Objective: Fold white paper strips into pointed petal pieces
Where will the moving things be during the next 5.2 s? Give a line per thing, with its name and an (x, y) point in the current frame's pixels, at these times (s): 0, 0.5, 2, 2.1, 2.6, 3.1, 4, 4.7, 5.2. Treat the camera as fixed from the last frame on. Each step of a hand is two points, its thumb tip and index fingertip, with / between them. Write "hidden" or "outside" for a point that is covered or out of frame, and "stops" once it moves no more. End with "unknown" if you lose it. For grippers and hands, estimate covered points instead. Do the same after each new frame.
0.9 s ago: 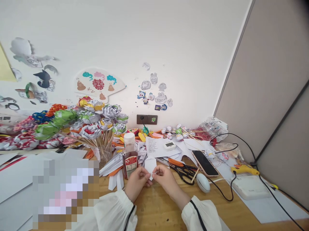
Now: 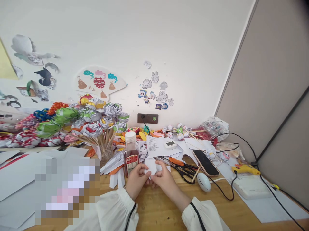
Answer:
white folded paper petal: (151, 168) (152, 169) (150, 168) (150, 167) (149, 167) (151, 166) (155, 172) stops
left hand: (152, 171)/(148, 169) (154, 172)/(148, 171) (154, 171)/(150, 164) (154, 171)/(150, 165) (154, 171)/(149, 164) (151, 170)/(149, 161) (151, 168)/(151, 170) (151, 168)/(152, 168) (155, 171)/(152, 173)
right hand: (150, 175)/(154, 164) (150, 178)/(154, 164) (153, 172)/(154, 161) (154, 172)/(155, 161) (151, 175)/(154, 162) (157, 174)/(156, 161) (162, 171)/(159, 168) stops

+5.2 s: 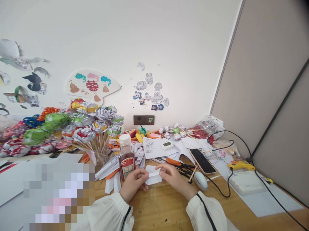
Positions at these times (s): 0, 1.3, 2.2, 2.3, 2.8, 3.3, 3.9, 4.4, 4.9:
white folded paper petal: (153, 176) (154, 183) (154, 177) (154, 177) (154, 177) (152, 173) (146, 186) (151, 187) (155, 187)
left hand: (151, 174)/(148, 176) (152, 177)/(152, 183) (149, 174)/(146, 180) (149, 174)/(146, 180) (150, 174)/(147, 181) (149, 172)/(146, 178) (152, 176)/(150, 177) (150, 173)/(148, 171) (150, 174)/(149, 175)
right hand: (159, 172)/(156, 170) (154, 177)/(153, 181) (160, 171)/(159, 175) (161, 171)/(160, 175) (161, 172)/(161, 176) (162, 167)/(159, 167) (154, 175)/(152, 173) (154, 177)/(154, 178) (155, 177)/(153, 177)

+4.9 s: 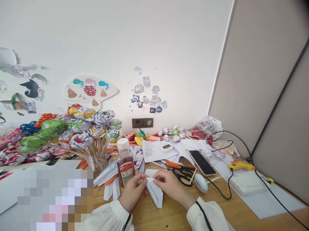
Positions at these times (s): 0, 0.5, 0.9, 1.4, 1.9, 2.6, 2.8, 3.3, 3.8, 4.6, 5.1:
white folded paper petal: (155, 192) (157, 193) (155, 185) (154, 181) (154, 179) (152, 184) stops
left hand: (150, 179)/(149, 179) (151, 180)/(149, 183) (151, 180)/(147, 181) (152, 182)/(149, 179) (148, 177)/(151, 173) (153, 182)/(150, 184) (152, 182)/(150, 183) (152, 181)/(150, 183) (153, 182)/(153, 188) (151, 180)/(151, 187) (152, 182)/(153, 180)
right hand: (155, 182)/(153, 182) (155, 181)/(154, 185) (156, 181)/(155, 179) (160, 182)/(158, 180) (160, 175)/(157, 174) (157, 180)/(154, 180) (156, 181)/(154, 182) (156, 180)/(155, 182) (156, 183)/(155, 185) (159, 179)/(156, 182) (159, 178)/(155, 179)

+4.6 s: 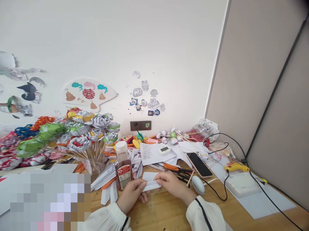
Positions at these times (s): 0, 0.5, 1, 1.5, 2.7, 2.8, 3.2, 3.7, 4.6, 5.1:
left hand: (149, 182)/(148, 189) (149, 184)/(151, 182) (150, 184)/(150, 183) (150, 183)/(149, 179) (153, 186)/(151, 194) (152, 186)/(152, 194) (151, 186)/(151, 195) stops
right hand: (157, 181)/(154, 184) (157, 180)/(153, 181) (156, 183)/(152, 182) (155, 183)/(152, 178) (152, 180)/(151, 176) (151, 179)/(152, 183) (150, 178)/(148, 183) (150, 177)/(153, 191) (150, 181)/(152, 193) (151, 179)/(149, 189)

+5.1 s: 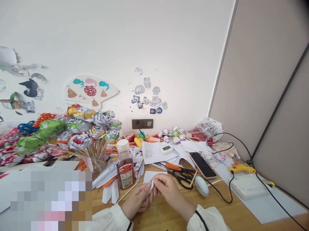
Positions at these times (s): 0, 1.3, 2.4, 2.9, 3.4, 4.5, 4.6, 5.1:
white folded paper petal: (151, 187) (150, 184) (152, 182) (155, 180) (158, 176) (157, 178) stops
left hand: (152, 181)/(152, 197) (152, 182)/(151, 194) (152, 183)/(151, 193) (154, 184)/(154, 191) (152, 183)/(152, 188) (151, 181)/(148, 190) stops
right hand: (154, 179)/(151, 189) (151, 180)/(151, 183) (156, 178)/(156, 183) (162, 170)/(163, 175) (167, 166)/(166, 171) (165, 168)/(167, 173) (165, 168)/(167, 173) (166, 170)/(168, 175)

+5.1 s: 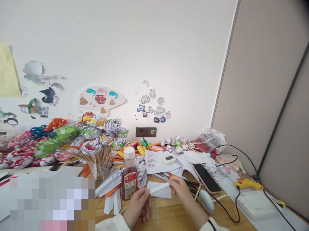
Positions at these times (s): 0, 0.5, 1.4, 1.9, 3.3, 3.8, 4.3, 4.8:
white paper strip: (159, 191) (159, 191) (154, 188) (156, 185) (155, 202) (155, 203) (155, 203) (157, 199)
left hand: (152, 188)/(150, 199) (150, 187)/(149, 197) (150, 186)/(151, 197) (150, 187)/(150, 197) (157, 197)/(157, 196) (159, 198)/(156, 197) (158, 198)/(157, 199) (161, 201)/(157, 204)
right hand: (169, 181)/(171, 187) (170, 178)/(172, 184) (157, 198)/(155, 196) (160, 190)/(158, 195) (156, 186)/(155, 190) (156, 185)/(155, 191) (157, 184)/(156, 192) (161, 182)/(161, 188)

